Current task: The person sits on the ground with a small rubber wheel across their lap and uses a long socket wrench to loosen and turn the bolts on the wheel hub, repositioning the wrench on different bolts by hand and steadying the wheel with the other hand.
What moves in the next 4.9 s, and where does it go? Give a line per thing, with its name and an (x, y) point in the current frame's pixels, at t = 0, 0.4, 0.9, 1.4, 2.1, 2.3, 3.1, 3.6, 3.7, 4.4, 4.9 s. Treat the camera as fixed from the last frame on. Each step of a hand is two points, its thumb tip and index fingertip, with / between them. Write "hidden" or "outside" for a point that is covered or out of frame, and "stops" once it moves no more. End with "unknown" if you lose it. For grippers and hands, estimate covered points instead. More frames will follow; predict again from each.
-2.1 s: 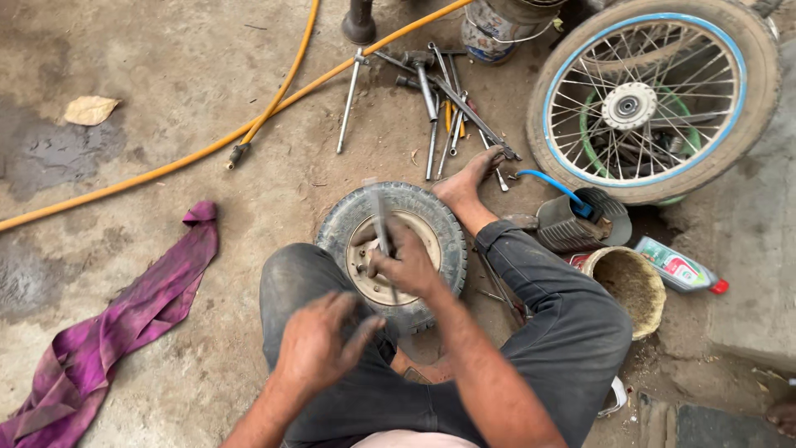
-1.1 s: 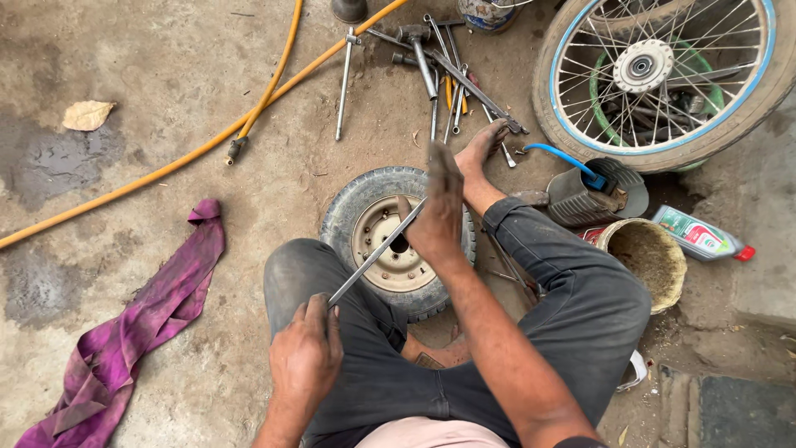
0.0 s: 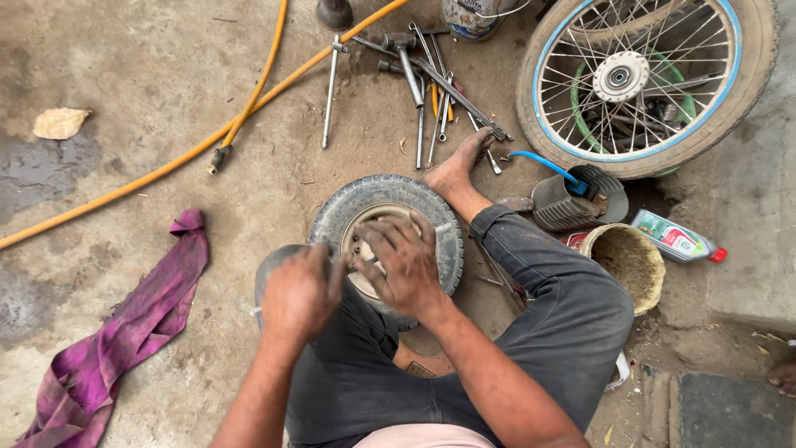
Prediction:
long T-handle socket wrench: (338, 264) (371, 262) (368, 250) (356, 238) (335, 255) (343, 262) (361, 253) (354, 250) (363, 256) (369, 271) (375, 261)
left hand: (346, 259)/(330, 257) (423, 338)/(395, 310) (347, 188)/(336, 194) (350, 308)/(315, 282) (353, 195)/(330, 190) (362, 228)/(336, 219) (402, 285)/(408, 259) (371, 240)/(374, 254) (386, 239)/(373, 263) (400, 250)/(395, 264) (403, 244)/(380, 258)
right hand: (355, 266)/(359, 232) (350, 239)/(393, 177) (370, 280)/(371, 238) (356, 205)/(393, 164) (369, 287)/(350, 258) (395, 230)/(400, 228) (268, 215)/(281, 182) (306, 372)/(334, 361) (350, 339)/(372, 345) (411, 214)/(431, 231) (276, 365)/(282, 312)

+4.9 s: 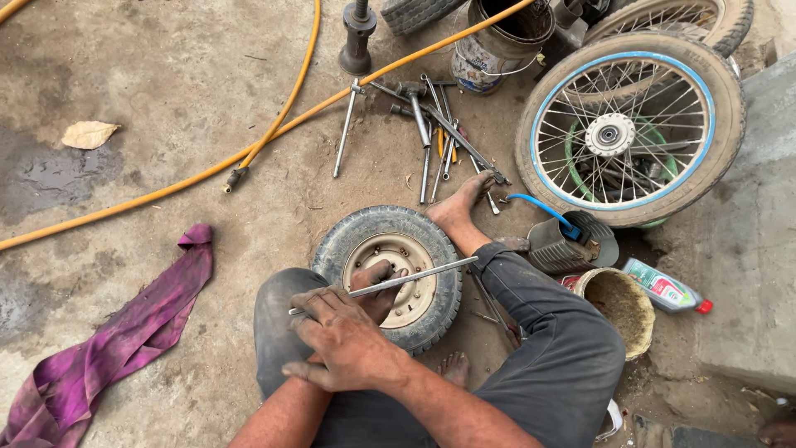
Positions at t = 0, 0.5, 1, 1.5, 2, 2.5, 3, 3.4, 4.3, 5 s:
long T-handle socket wrench: (379, 286) (361, 271) (356, 282) (369, 275) (363, 282) (399, 319) (405, 313) (378, 287) (418, 316) (425, 317)
left hand: (406, 273)/(383, 285) (387, 266)/(384, 281) (406, 285)/(401, 277) (385, 261)/(385, 266) (404, 278)/(385, 292) (431, 311)/(420, 305) (423, 310)/(418, 302) (404, 283)/(392, 295) (349, 268)/(358, 250) unknown
right hand: (278, 379)/(288, 328) (347, 399)/(384, 387) (303, 300)/(342, 229) (304, 394)/(338, 370) (396, 303)/(417, 317) (287, 380)/(293, 334) (390, 292)/(407, 289) (467, 279)/(474, 303) (431, 342)/(433, 328) (430, 343)/(434, 336)

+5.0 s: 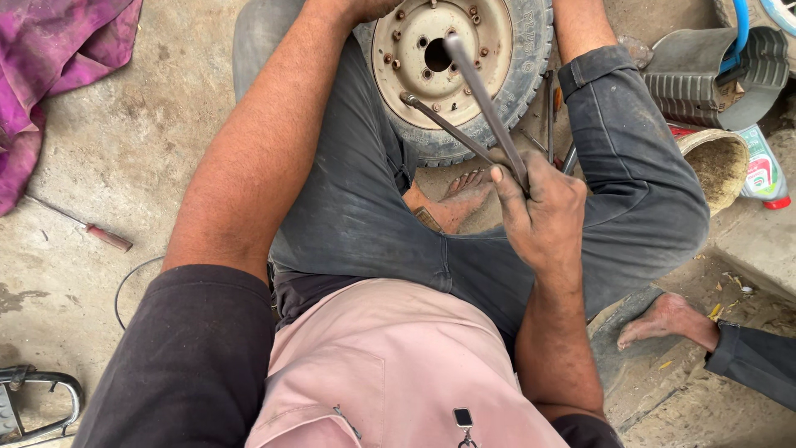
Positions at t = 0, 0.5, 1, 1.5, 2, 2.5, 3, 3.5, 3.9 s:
long T-handle socket wrench: (498, 131) (467, 83) (471, 133) (457, 156) (452, 129) (473, 137) (404, 87) (461, 115) (471, 121)
right hand: (491, 169)/(499, 160) (469, 135)/(494, 134) (481, 167)/(510, 185) (518, 120)/(540, 138) outside (419, 202)/(482, 126) (521, 86)/(594, 5) (559, 126)/(602, 85) (515, 121)/(513, 96)

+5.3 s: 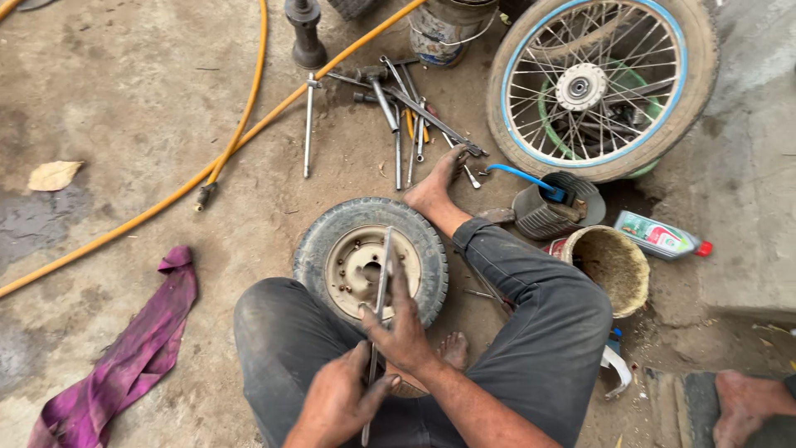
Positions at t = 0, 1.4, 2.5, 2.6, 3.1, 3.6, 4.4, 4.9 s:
long T-handle socket wrench: (377, 324) (370, 309) (374, 319) (382, 300) (364, 280) (365, 296) (371, 304) (385, 329)
left hand: (394, 381)/(371, 358) (373, 384)/(345, 370) (351, 380)/(339, 383) (353, 370)/(340, 374) (365, 302)/(350, 278) (366, 346)/(345, 301) (441, 349)/(449, 328) (364, 337)/(362, 313)
right hand: (366, 305)/(393, 243) (359, 317)/(391, 257) (390, 315)/(394, 253) (396, 307)/(424, 256) (394, 299)/(362, 276) (362, 256)/(364, 237) (362, 333)/(347, 282) (373, 324)/(383, 308)

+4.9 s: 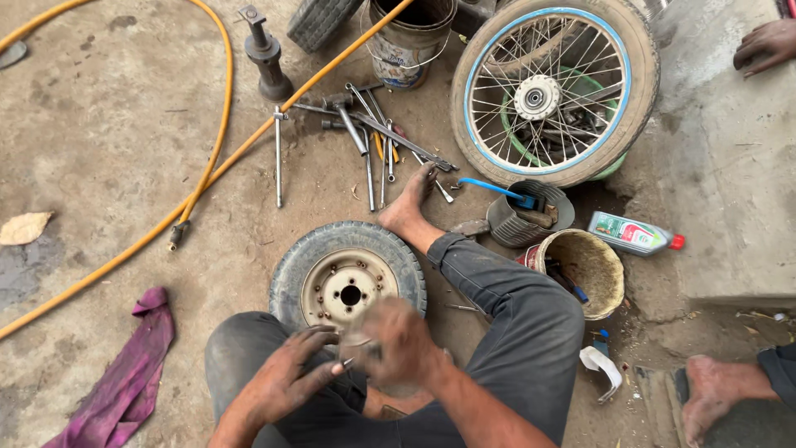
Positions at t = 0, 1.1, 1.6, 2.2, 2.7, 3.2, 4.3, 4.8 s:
long T-handle socket wrench: (352, 357) (332, 326) (350, 335) (337, 330) (360, 343) (337, 329) (346, 345) (345, 336)
left hand: (337, 366)/(335, 341) (359, 324)/(361, 318) (366, 338)/(359, 346) (361, 306)/(356, 324) (380, 335)/(381, 338) (376, 321)/(361, 331) (377, 337)/(380, 316) (369, 319)/(373, 319)
right hand: (339, 354)/(349, 336) (343, 360)/(378, 360) (356, 289)/(397, 310) outside (326, 304)/(357, 263) (372, 367)/(407, 362) (337, 359)/(354, 334) (333, 344)/(348, 332)

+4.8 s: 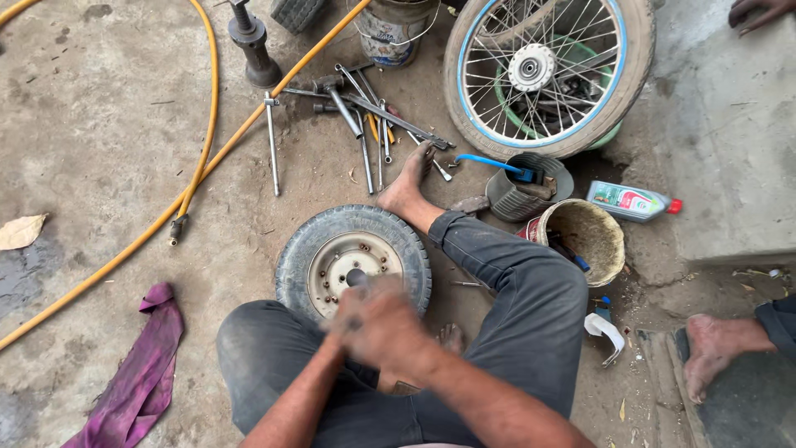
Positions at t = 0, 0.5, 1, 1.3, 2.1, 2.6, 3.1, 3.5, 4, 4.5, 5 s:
long T-handle socket wrench: (352, 317) (324, 306) (304, 309) (333, 311) (341, 317) (342, 307) (372, 307) (383, 308) (387, 298) (371, 280) (374, 311)
left hand: (375, 299)/(378, 299) (350, 287)/(346, 303) (329, 287)/(332, 313) (363, 291)/(358, 319) (361, 333)/(366, 308) (359, 319)/(360, 301) (258, 277)/(257, 274) (348, 257)/(329, 265) (374, 378)/(360, 373) (376, 280)/(360, 272) (368, 344)/(350, 340)
right hand: (343, 323)/(357, 310) (495, 256)/(494, 282) (459, 268)/(474, 291) (462, 266)/(476, 288) (377, 346)/(365, 314) (382, 340)/(368, 309) (415, 340)/(427, 338) (412, 336)/(431, 327) (394, 262)/(417, 229) (394, 306)/(368, 283) (385, 251)/(386, 240)

